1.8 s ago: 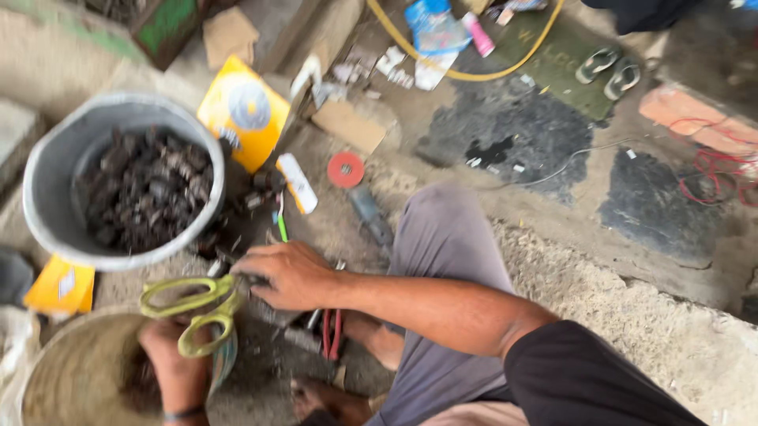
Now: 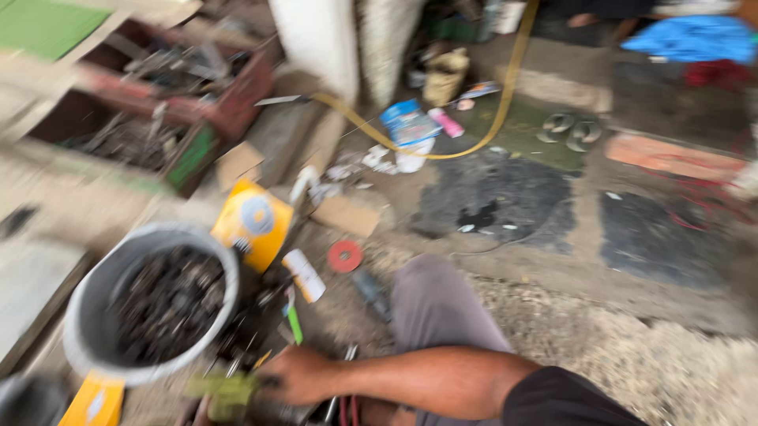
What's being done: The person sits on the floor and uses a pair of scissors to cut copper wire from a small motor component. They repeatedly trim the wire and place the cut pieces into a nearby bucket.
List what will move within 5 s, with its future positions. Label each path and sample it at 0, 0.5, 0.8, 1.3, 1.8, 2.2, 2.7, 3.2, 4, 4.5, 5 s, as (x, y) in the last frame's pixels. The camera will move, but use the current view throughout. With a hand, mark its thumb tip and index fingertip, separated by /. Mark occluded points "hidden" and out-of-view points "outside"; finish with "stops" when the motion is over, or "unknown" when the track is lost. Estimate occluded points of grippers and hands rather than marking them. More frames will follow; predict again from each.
green-handled scissors: (237, 388) (299, 295) (292, 318) (286, 296) (300, 265) (302, 275) (286, 284) (286, 282) (284, 287) (287, 284) (291, 282)
small motor armature: hidden (277, 350) (282, 345) (245, 355) (193, 370) (199, 368) (218, 369) (225, 371) (222, 371) (227, 369) (229, 368)
right hand: (269, 384)/(264, 377) (283, 316)/(287, 317) (268, 334)/(276, 344) (284, 322)/(288, 314) (269, 311)/(273, 307) (268, 324)/(269, 315) (259, 316)/(260, 310) (263, 314)/(261, 312) (264, 315)/(263, 313) (265, 313)/(263, 309) (269, 314)/(267, 307)

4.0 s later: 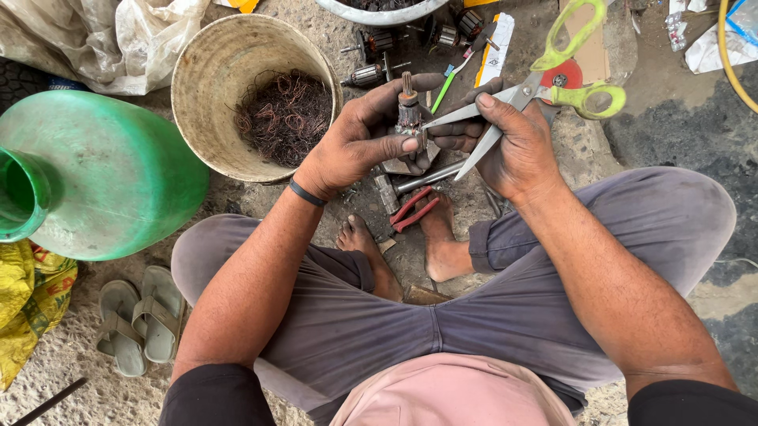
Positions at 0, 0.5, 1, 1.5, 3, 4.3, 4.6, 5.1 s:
green-handled scissors: (537, 88) (546, 88) (551, 89) (550, 87) (494, 69) (503, 56) (434, 75) (443, 91)
small motor armature: (410, 116) (414, 118) (416, 120) (416, 120) (416, 103) (399, 74) (412, 97) (408, 83)
left hand: (421, 149)/(434, 77) (426, 151)/(439, 81) (428, 153)/(441, 81) (427, 150)/(439, 80) (409, 120)/(418, 52) (402, 98)/(400, 50) (410, 107)/(402, 46) (403, 101)/(408, 47)
right hand: (486, 96)/(477, 88) (492, 96)/(484, 85) (493, 101)/(488, 88) (490, 99)/(483, 84) (458, 111)/(464, 115) (475, 106)/(483, 93) (426, 130)/(432, 109) (455, 123)/(460, 115)

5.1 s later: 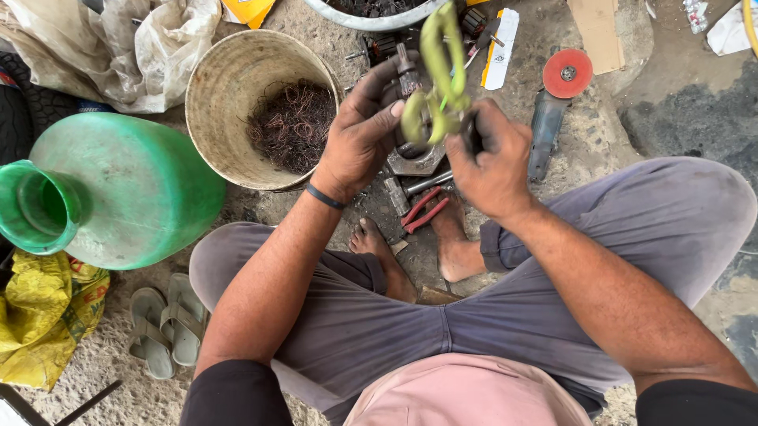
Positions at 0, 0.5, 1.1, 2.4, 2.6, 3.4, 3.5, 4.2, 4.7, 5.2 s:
green-handled scissors: (444, 95) (453, 74) (510, 77) (502, 73) (491, 96) (516, 93) (520, 92) (461, 90) (469, 107) (508, 90)
small motor armature: (409, 89) (412, 95) (399, 94) (424, 120) (419, 117) (409, 122) (402, 112) (402, 97) (412, 96) (401, 97)
left hand: (403, 107)/(406, 53) (408, 116)/(409, 61) (419, 118)/(406, 79) (436, 146)/(428, 93) (444, 150)/(417, 101) (440, 152)/(422, 103) (430, 136)/(415, 93) (405, 106)/(408, 77) (409, 114)/(420, 73) (422, 119)/(404, 88)
right hand: (457, 125)/(462, 117) (449, 124)/(460, 123) (466, 103)/(462, 114) (464, 105)/(476, 102) (451, 124)/(461, 109) (468, 108)/(476, 94) (464, 111)/(472, 95) (434, 123)/(446, 107) (450, 112)/(463, 108) (458, 105)/(465, 104)

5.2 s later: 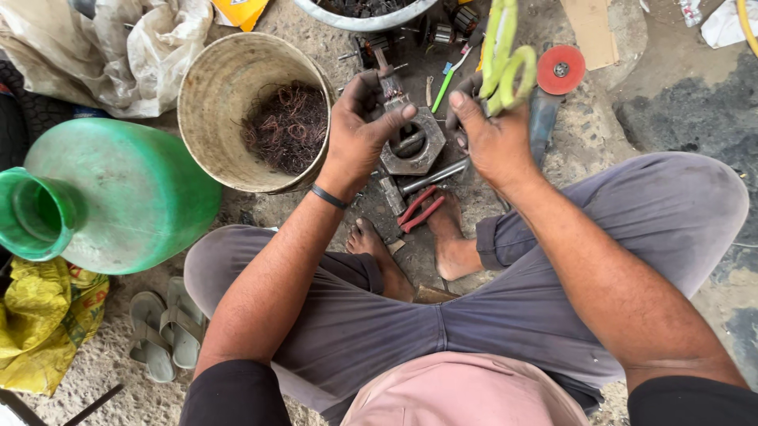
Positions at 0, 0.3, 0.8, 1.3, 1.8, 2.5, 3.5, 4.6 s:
green-handled scissors: (500, 83) (468, 92) (499, 86) (496, 101) (515, 85) (497, 101) (554, 84) (555, 100)
small motor armature: (392, 92) (388, 92) (407, 92) (424, 109) (379, 80) (395, 120) (347, 92) (407, 118)
left hand: (414, 115)/(395, 84) (404, 106)/(386, 82) (391, 100)/(405, 72) (423, 133)/(425, 95) (370, 88)/(375, 48) (413, 129)/(403, 93) (370, 122)/(361, 59) (420, 151)/(416, 86)
right hand: (449, 99)/(456, 98) (426, 122)/(432, 120) (451, 114)/(465, 95) (456, 107)/(459, 100) (478, 93)/(484, 88) (465, 112)/(477, 103) (482, 105)/(490, 101) (456, 116)/(460, 109)

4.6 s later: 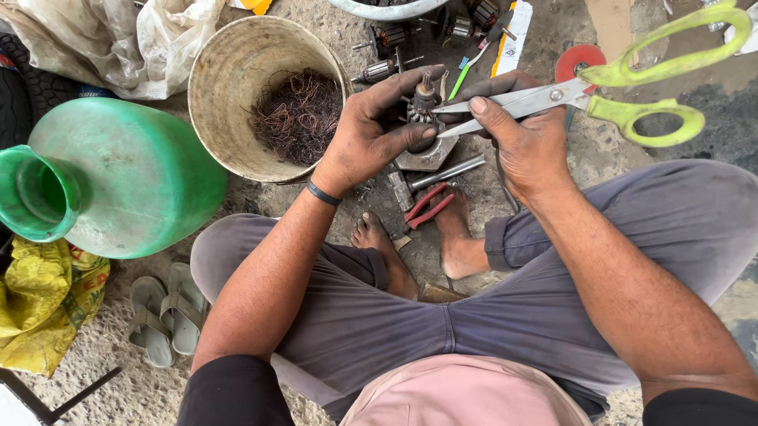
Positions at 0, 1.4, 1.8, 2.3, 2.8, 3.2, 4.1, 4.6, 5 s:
green-handled scissors: (580, 92) (478, 49) (519, 47) (534, 45) (464, 48) (449, 62) (466, 55) (483, 50) (522, 42)
small motor armature: (424, 104) (419, 81) (423, 86) (428, 107) (419, 82) (426, 90) (434, 94) (401, 86) (439, 110)
left hand: (435, 139)/(436, 71) (419, 98)/(417, 54) (411, 93)/(425, 54) (437, 128)/(426, 85) (415, 92)/(418, 52) (424, 101)/(421, 57) (433, 115)/(433, 65) (407, 95)/(402, 67) (430, 111)/(438, 80)
right hand: (475, 105)/(479, 98) (449, 116)/(459, 106) (471, 97)/(481, 95) (485, 84)/(491, 83) (463, 111)/(473, 91) (448, 123)/(450, 106) (451, 123)/(452, 107) (461, 112)/(457, 104) (485, 99)/(482, 87)

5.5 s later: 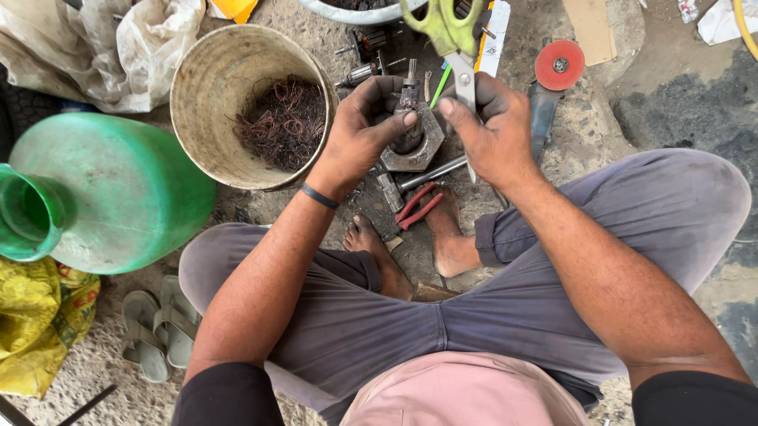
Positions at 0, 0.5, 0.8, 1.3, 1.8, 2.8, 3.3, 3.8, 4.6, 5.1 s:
green-handled scissors: (458, 59) (440, 72) (490, 53) (528, 43) (430, 81) (424, 95) (492, 65) (456, 70) (552, 30) (518, 50)
small motor armature: (407, 104) (365, 78) (385, 94) (423, 116) (372, 89) (369, 82) (371, 112) (333, 107) (368, 83) (380, 88)
thin copper wire strand: hidden (406, 101) (427, 104) (460, 95) (407, 110) (403, 118) (460, 59) hidden hidden hidden
left hand: (414, 121)/(408, 85) (353, 85)/(351, 57) (366, 100)/(381, 62) (420, 131)/(419, 91) (368, 93)/(368, 63) (366, 89)/(358, 60) (405, 113)/(397, 97) (351, 119)/(341, 99) (374, 111)/(370, 47) (390, 114)/(379, 48)
right hand: (439, 109)/(445, 108) (434, 118)/(440, 109) (454, 96)/(462, 101) (489, 71)/(493, 68) (433, 125)/(443, 119) (418, 134)/(428, 133) (456, 98)/(466, 103) (434, 111)/(433, 103) (486, 72)/(487, 68) (447, 119)/(447, 87)

